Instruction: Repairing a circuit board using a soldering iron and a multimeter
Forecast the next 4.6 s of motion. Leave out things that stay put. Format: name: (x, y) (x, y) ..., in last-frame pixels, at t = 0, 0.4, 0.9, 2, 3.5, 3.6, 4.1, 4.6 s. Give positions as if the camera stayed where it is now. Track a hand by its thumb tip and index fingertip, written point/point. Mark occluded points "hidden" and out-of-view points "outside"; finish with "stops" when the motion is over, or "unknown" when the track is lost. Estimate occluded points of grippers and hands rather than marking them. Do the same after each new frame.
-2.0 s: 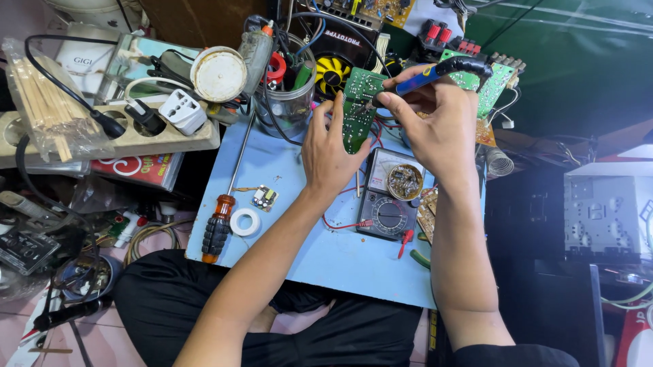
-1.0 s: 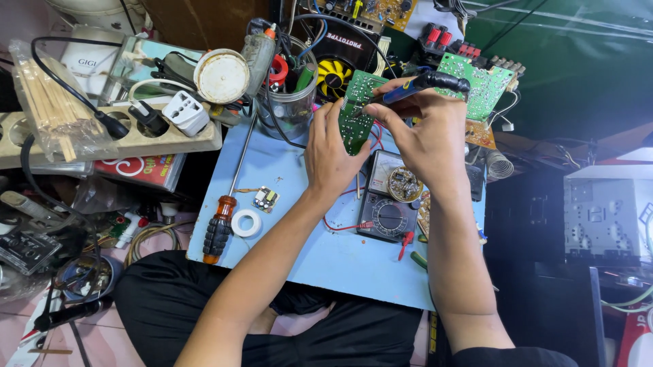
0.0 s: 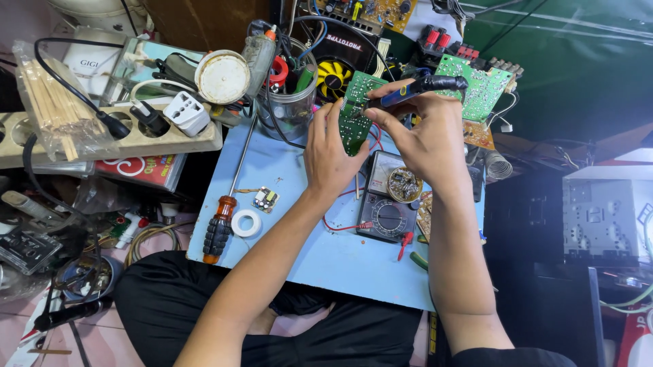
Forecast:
blue-handled soldering iron: (401, 95) (398, 98) (396, 100) (401, 92) (451, 74) stops
right hand: (366, 109)/(373, 96) (363, 111)/(370, 96) (363, 109)/(369, 99) (364, 109)/(369, 96) (416, 76)/(422, 73) stops

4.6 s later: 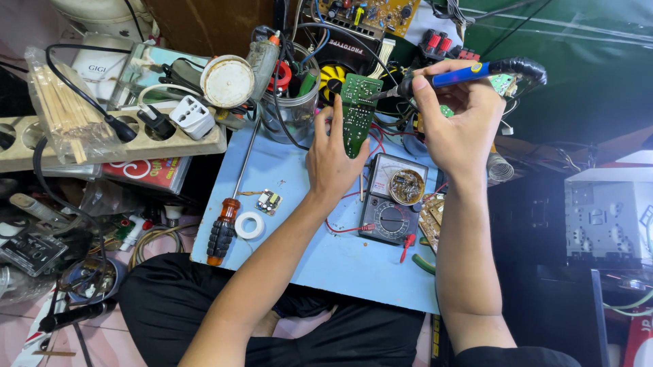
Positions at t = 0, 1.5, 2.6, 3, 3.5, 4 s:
blue-handled soldering iron: (456, 76) (437, 79) (433, 82) (420, 84) (413, 75) (424, 77)
right hand: (418, 77)/(426, 74) (403, 84)/(410, 81) (398, 87)/(408, 81) (384, 94)/(394, 76) (378, 91)/(389, 75) (390, 91)/(397, 78)

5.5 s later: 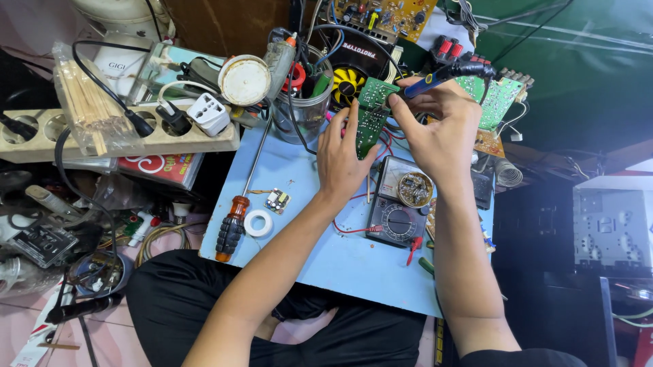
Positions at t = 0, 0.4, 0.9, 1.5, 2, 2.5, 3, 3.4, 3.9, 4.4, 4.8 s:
blue-handled soldering iron: (422, 85) (415, 93) (413, 97) (432, 88) (431, 89) (426, 90) (425, 90) (425, 91) (425, 91) (422, 93) (421, 95)

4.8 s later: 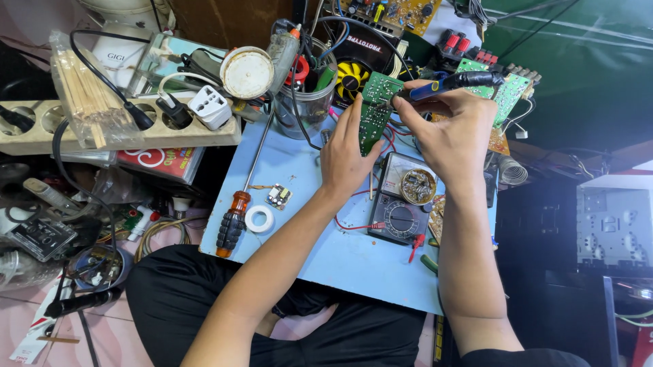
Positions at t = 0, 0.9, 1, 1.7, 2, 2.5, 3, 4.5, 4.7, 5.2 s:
blue-handled soldering iron: (428, 90) (429, 93) (429, 94) (435, 94) (439, 90) (451, 86) (451, 85) (469, 83) (472, 82) (487, 80)
left hand: (381, 141)/(359, 95) (381, 142)/(359, 96) (381, 141)/(360, 95) (376, 142)/(340, 88) (378, 142)/(352, 91) (380, 142)/(359, 94) (380, 144)/(360, 95) (383, 150)/(364, 96) (381, 146)/(363, 94) (385, 135)/(370, 81)
right hand: (394, 97)/(408, 84) (402, 107)/(413, 95) (401, 106)/(412, 95) (402, 94)/(411, 86) (402, 93)/(415, 85) (414, 92)/(426, 78) (414, 92)/(427, 80) (432, 85)/(446, 75) (432, 86)/(446, 76) (441, 82)/(459, 73)

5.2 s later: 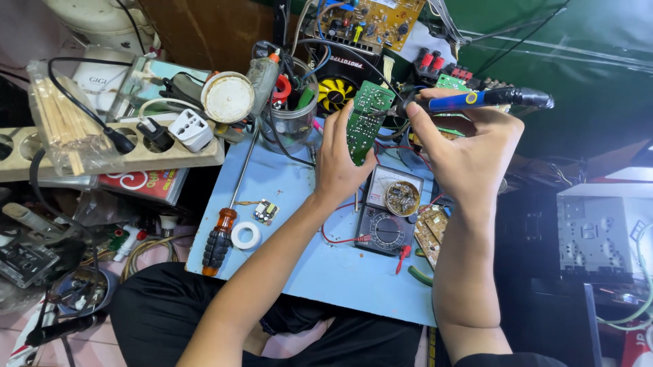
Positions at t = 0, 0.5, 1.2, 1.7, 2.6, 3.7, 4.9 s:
blue-handled soldering iron: (457, 102) (450, 96) (453, 103) (440, 104) (434, 102) (433, 104) (425, 105)
left hand: (368, 151)/(350, 101) (367, 156)/(350, 105) (366, 158)/(341, 110) (364, 158)/(338, 115) (363, 155)/(342, 115) stops
right hand: (415, 104)/(431, 96) (408, 98)/(423, 91) (417, 107)/(428, 97) (403, 113)/(417, 100) (399, 112)/(411, 99) (399, 113)/(410, 100) (394, 112)/(404, 100)

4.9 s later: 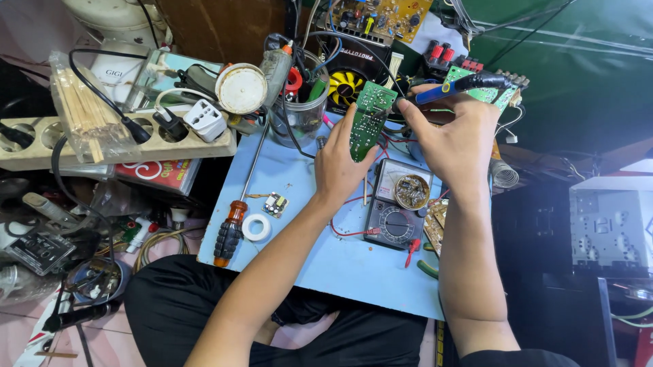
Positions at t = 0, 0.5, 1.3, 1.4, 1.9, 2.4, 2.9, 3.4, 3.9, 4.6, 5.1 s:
narrow green circuit board: (369, 120) (369, 120) (370, 119) (369, 120) (368, 120) (370, 120) (371, 121) (370, 121) (370, 119) (371, 133) (372, 137)
blue-handled soldering iron: (437, 93) (429, 95) (427, 97) (425, 97) (425, 97) (424, 96) (424, 96) (424, 96) (426, 95) (441, 91) (446, 90)
left hand: (375, 149)/(354, 104) (376, 149)/(354, 104) (374, 149)/(353, 105) (375, 149)/(354, 105) (374, 150)/(353, 107) (373, 149)/(354, 106) (372, 147)/(351, 103) (374, 149)/(353, 106) (378, 152)/(354, 109) (348, 126)/(359, 115) (359, 134)/(367, 125)
right hand: (405, 100)/(415, 89) (399, 102)/(409, 91) (397, 105)/(408, 92) (396, 104)/(407, 92) (394, 105)/(406, 92) (394, 103)/(405, 92) (393, 103)/(405, 91) (392, 105)/(404, 92) (396, 103)/(408, 92) (407, 105)/(417, 92) (413, 102)/(422, 92)

